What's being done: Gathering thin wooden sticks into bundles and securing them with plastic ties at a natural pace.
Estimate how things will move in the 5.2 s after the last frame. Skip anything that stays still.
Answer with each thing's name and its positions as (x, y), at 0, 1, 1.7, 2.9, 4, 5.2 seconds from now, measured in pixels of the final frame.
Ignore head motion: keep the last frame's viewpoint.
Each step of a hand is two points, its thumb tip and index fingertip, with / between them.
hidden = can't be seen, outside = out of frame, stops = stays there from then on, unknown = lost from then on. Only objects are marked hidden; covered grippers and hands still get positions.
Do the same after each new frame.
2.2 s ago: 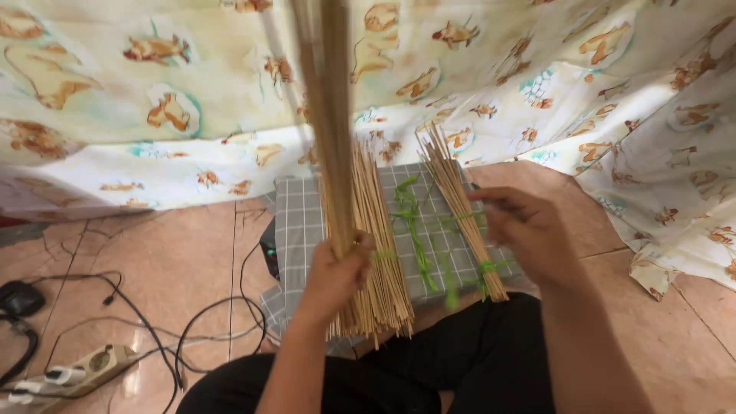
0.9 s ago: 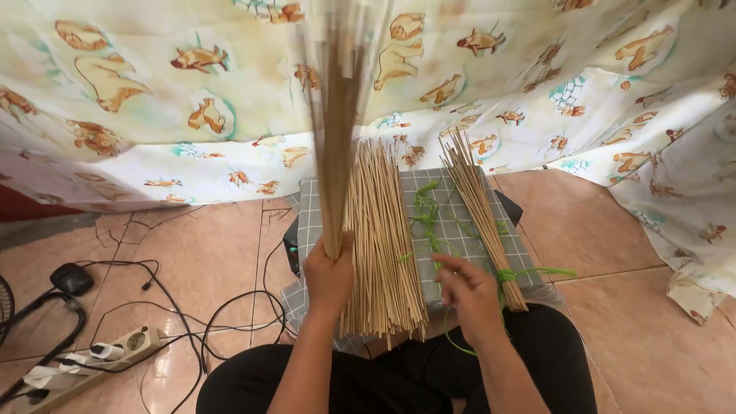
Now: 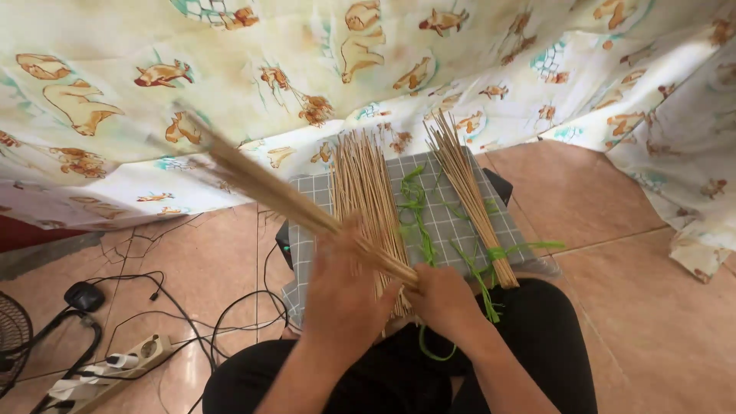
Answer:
large bundle of thin wooden sticks: (311, 215) (322, 322) (265, 325) (246, 238) (301, 215) (295, 186)
green plastic tie: (428, 343) (441, 321) (407, 298) (417, 249) stops
left hand: (396, 283)/(369, 231) (408, 307)/(405, 298) (419, 330)/(378, 315) (362, 306)/(356, 305) (356, 249)/(360, 246) (321, 229)/(328, 239)
right hand: (407, 295)/(418, 290) (465, 268)/(415, 231) (419, 268)/(406, 266) (436, 214)/(435, 178) (371, 335)/(367, 289) (423, 273)/(428, 260)

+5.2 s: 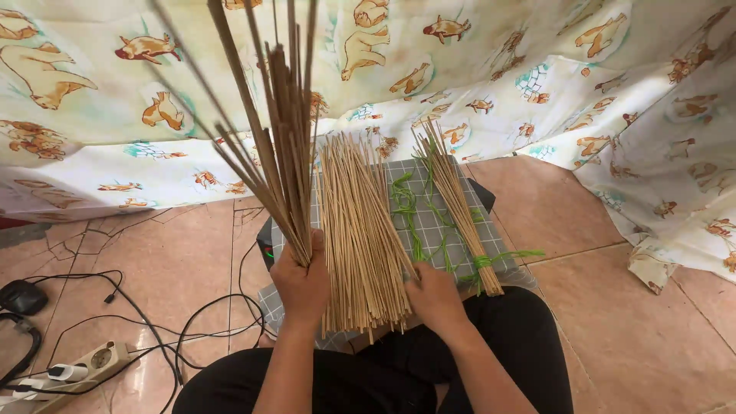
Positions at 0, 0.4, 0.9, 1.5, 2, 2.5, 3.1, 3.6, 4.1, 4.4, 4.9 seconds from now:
large bundle of thin wooden sticks: (287, 184) (273, 210) (299, 237) (269, 179) (226, 199) (231, 235) (180, 223) (274, 195) (337, 217) (331, 218) (250, 216)
green plastic tie: (444, 247) (444, 247) (444, 247) (444, 247) (444, 247) (444, 247) (444, 247) (445, 266) (362, 284) (344, 310) (367, 261)
small bunch of thin wooden sticks: (385, 221) (407, 214) hidden hidden hidden hidden hidden hidden hidden hidden hidden
left hand: (313, 230)/(318, 241) (327, 250)/(337, 259) (335, 256)/(346, 247) (313, 227)/(312, 229) (312, 237)/(314, 236) (314, 254)/(311, 247) (304, 241)/(304, 236) (341, 251)/(346, 254) (378, 276)/(381, 282) (366, 271)/(366, 280) (318, 258)/(327, 280)
right hand: (410, 278)/(413, 266) (454, 291)/(443, 271) (391, 321)/(373, 304) (412, 261)/(416, 260) (413, 292)/(411, 284) (399, 294)/(375, 293) (454, 245)/(460, 227) (472, 238)/(470, 232) (428, 249)/(426, 242) (389, 287)/(378, 235) (356, 346)/(359, 323)

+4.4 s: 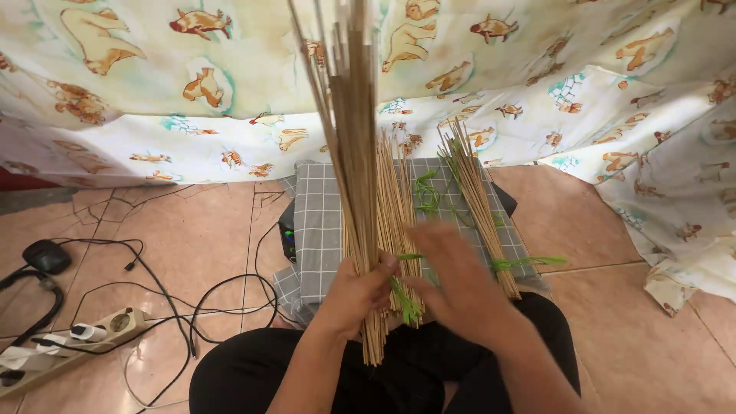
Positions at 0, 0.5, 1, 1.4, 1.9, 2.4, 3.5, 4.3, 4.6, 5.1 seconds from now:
large bundle of thin wooden sticks: (360, 207) (282, 197) (300, 206) (263, 257) (303, 308) (286, 296) (215, 266) (272, 298) (239, 303) (243, 327)
green plastic tie: (406, 293) (415, 250) (427, 274) (437, 275) (591, 251) (557, 274) (474, 267) (531, 335) (451, 274) (452, 308)
left hand: (390, 262)/(389, 271) (346, 244)/(352, 267) (370, 265)/(344, 237) (379, 312)/(378, 297) (416, 307)/(397, 287) (412, 326)/(391, 303) (360, 260)/(355, 259) (413, 290)/(400, 289) (375, 276)/(368, 273) (393, 314)/(376, 309)
right hand: (415, 280)/(409, 228) (373, 335)/(377, 313) (393, 328)/(393, 329) (390, 333)/(393, 319) (536, 282)/(435, 247) (475, 265)/(464, 252) (465, 311)/(459, 295) (443, 260)/(432, 259) (416, 352)/(413, 349) (414, 300)/(401, 300)

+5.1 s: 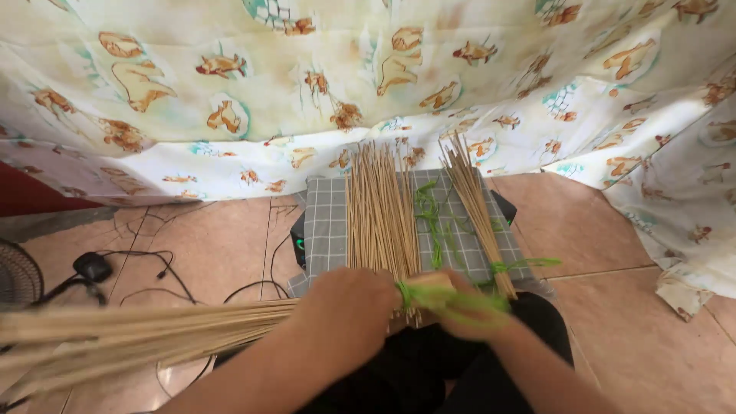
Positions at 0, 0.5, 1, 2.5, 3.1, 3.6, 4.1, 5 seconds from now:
large bundle of thin wooden sticks: (253, 324) (272, 316) (277, 333) (260, 345) (387, 361) (411, 353) (416, 354) (420, 336)
green plastic tie: (412, 294) (428, 331) (430, 340) (419, 345) (430, 297) (433, 289) (433, 277) (441, 279)
left hand: (389, 312)/(373, 308) (397, 322)/(381, 322) (397, 330)/(386, 334) (390, 338)/(373, 337) (423, 285)/(437, 300) (424, 268)/(434, 273) (422, 270)/(427, 266) (281, 281)/(268, 288)
right hand: (410, 301)/(399, 301) (437, 281)/(432, 276) (441, 303)/(440, 304) (430, 304)/(428, 305) (431, 320)/(431, 320) (435, 315)/(429, 319) (453, 297)/(440, 276) (437, 286)/(434, 277)

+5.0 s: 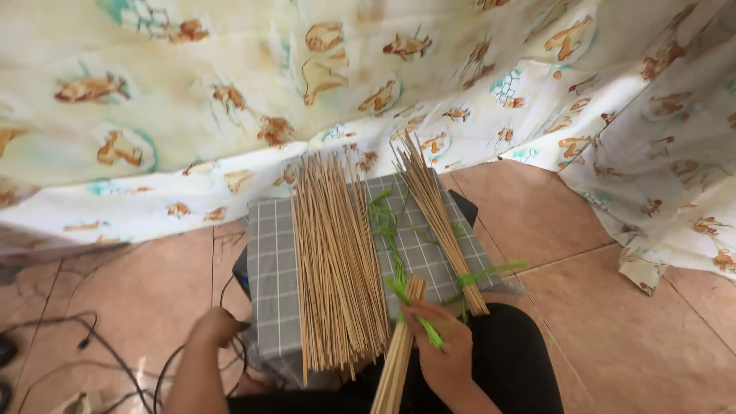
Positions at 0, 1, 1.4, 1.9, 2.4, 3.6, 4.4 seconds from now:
large bundle of thin wooden sticks: (392, 380) (397, 362) (397, 362) (396, 364) (386, 382) (380, 392) (385, 408)
left hand: (243, 322)/(228, 332) (252, 320)/(251, 324) (252, 318)/(251, 322) (253, 317)/(253, 321) (345, 299)/(349, 275) (387, 307)/(393, 322) (413, 338)/(409, 321)
right hand: (406, 318)/(402, 308) (410, 321)/(405, 310) (414, 325)/(407, 311) (409, 321)/(405, 311) (404, 320)/(398, 306) (406, 337)/(406, 326) (419, 314)/(413, 307)

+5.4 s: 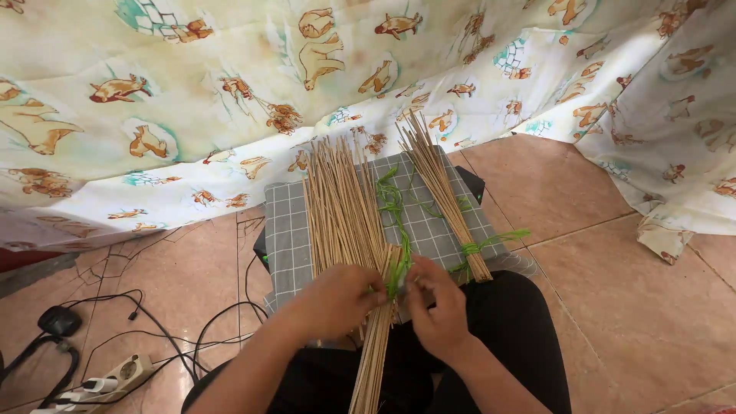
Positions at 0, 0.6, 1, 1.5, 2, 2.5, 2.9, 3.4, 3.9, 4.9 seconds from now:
large bundle of thin wooden sticks: (371, 362) (371, 361) (371, 361) (369, 356) (368, 352) (368, 353) (506, 185) (466, 184) (457, 182) (455, 190)
green plastic tie: (393, 284) (391, 272) (394, 285) (395, 282) (384, 284) (388, 277) (563, 266) (491, 219) (480, 219) (481, 222)
left hand: (375, 300)/(375, 299) (383, 284)/(379, 287) (387, 284)/(382, 283) (383, 278)/(381, 283) (361, 267)/(363, 255) (358, 281)/(347, 253) (241, 290)/(234, 273) (245, 301)/(251, 283) (257, 300)/(257, 305) (278, 292)/(277, 291)
right hand: (409, 292)/(413, 258) (398, 296)/(398, 285) (408, 298)/(401, 299) (405, 298)/(400, 269) (411, 308)/(405, 306) (392, 309)/(381, 293) (543, 260)/(557, 242) (484, 229)/(490, 209) (469, 229)/(479, 210) (470, 228)/(479, 213)

